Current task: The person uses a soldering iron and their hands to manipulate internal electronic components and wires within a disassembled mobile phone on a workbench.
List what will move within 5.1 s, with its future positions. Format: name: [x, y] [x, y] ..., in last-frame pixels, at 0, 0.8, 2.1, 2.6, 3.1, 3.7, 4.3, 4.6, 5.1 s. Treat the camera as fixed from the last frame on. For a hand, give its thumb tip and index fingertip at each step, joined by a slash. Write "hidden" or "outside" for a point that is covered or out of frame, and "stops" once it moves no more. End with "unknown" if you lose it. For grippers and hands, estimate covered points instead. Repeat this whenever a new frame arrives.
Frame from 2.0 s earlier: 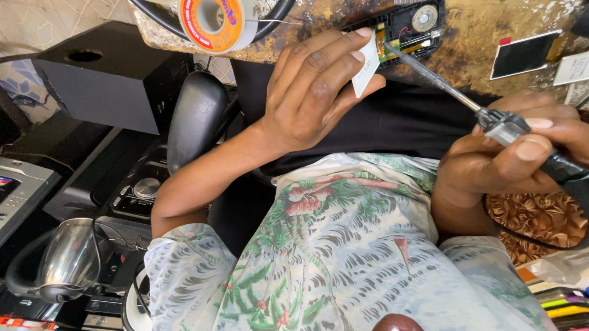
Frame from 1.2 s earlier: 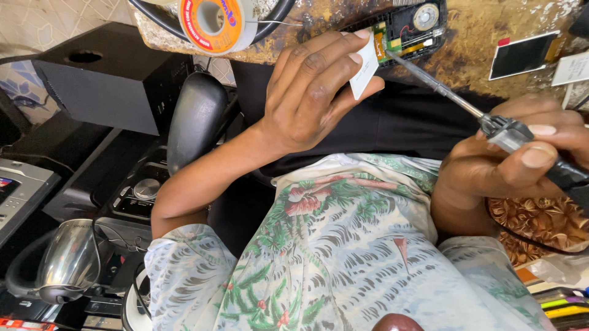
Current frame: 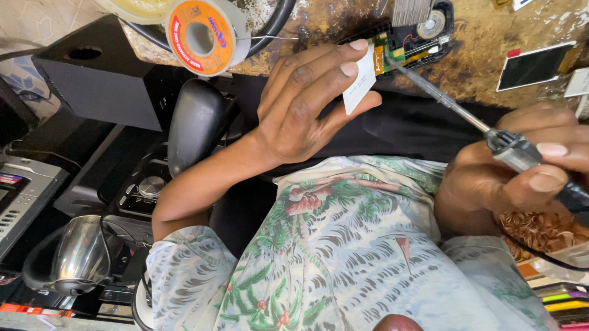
soldering iron: [504, 144] [503, 141] [527, 140] [526, 141] [523, 139] [515, 143] [511, 145] stops
left hand: [378, 97]/[348, 74] [377, 100]/[350, 75] [380, 98]/[353, 74] [383, 92]/[356, 70] [380, 90]/[353, 69] [381, 89]/[354, 69] [383, 88]/[355, 64] stops
right hand: [548, 153]/[535, 153] [557, 158]/[536, 155] outside/[544, 161] [575, 162]/[526, 158] [568, 152]/[516, 155] [575, 192]/[571, 173] [563, 183]/[538, 177] [564, 183]/[534, 176] [557, 183]/[536, 172]

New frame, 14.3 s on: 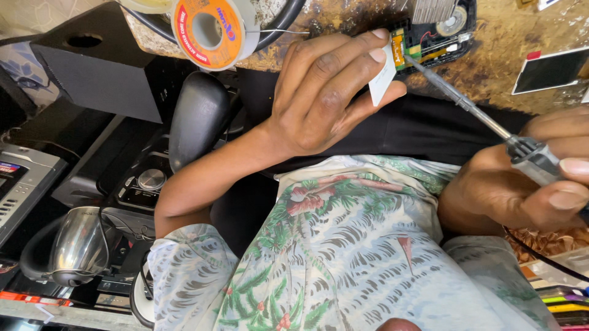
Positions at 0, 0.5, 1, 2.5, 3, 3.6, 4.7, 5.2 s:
right hand: [579, 195]/[553, 178] [578, 199]/[546, 182] [578, 198]/[549, 182] [573, 192]/[548, 180] [580, 191]/[542, 183] [579, 190]/[544, 179] [579, 185]/[541, 180] [580, 183]/[545, 179]

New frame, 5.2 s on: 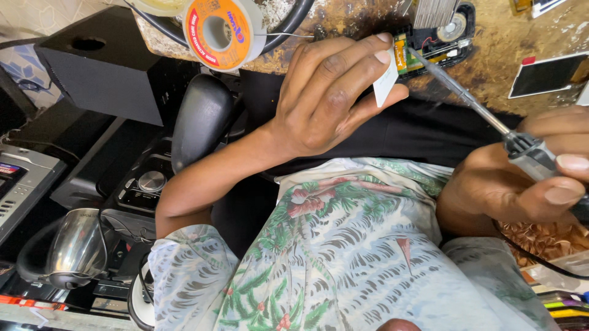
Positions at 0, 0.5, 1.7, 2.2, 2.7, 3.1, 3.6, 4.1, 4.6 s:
right hand: [572, 181]/[539, 179] [566, 176]/[562, 181] [579, 168]/[555, 183] [584, 171]/[558, 183] [579, 177]/[555, 181] [574, 181]/[551, 179] [574, 188]/[552, 171] [582, 187]/[559, 176] [583, 187]/[555, 181]

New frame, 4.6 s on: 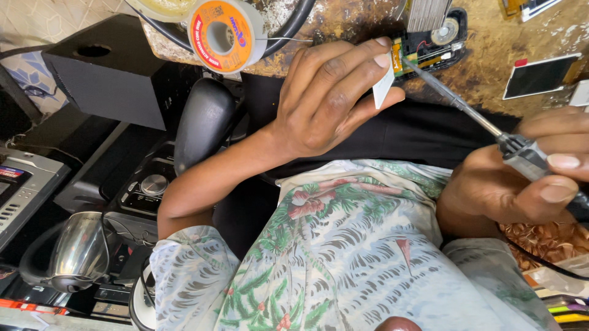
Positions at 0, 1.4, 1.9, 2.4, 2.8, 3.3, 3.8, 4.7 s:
soldering iron: [514, 147] [515, 150] [515, 151] [514, 150] [517, 150] [532, 171] [549, 234] outside
disassembled black mobile phone: [423, 47] [423, 47] [423, 47] [423, 47] [423, 47] [423, 47] [396, 63] [372, 281]
white-backed LCD screen with orange ribbon: [385, 80] [383, 81] [383, 80] [383, 81] [385, 81] [382, 85] [371, 74] [362, 271]
left hand: [401, 94]/[380, 63] [399, 93]/[381, 63] [399, 93]/[381, 62] [399, 93]/[382, 61] [401, 94]/[383, 61] [398, 96]/[379, 64] [385, 86]/[375, 57] [310, 315]/[368, 216]
right hand: [570, 184]/[546, 180] [571, 189]/[548, 183] [572, 187]/[548, 184] [569, 194]/[555, 175] [578, 191]/[559, 184] outside/[559, 204] [576, 297]/[556, 257] [427, 312]/outside

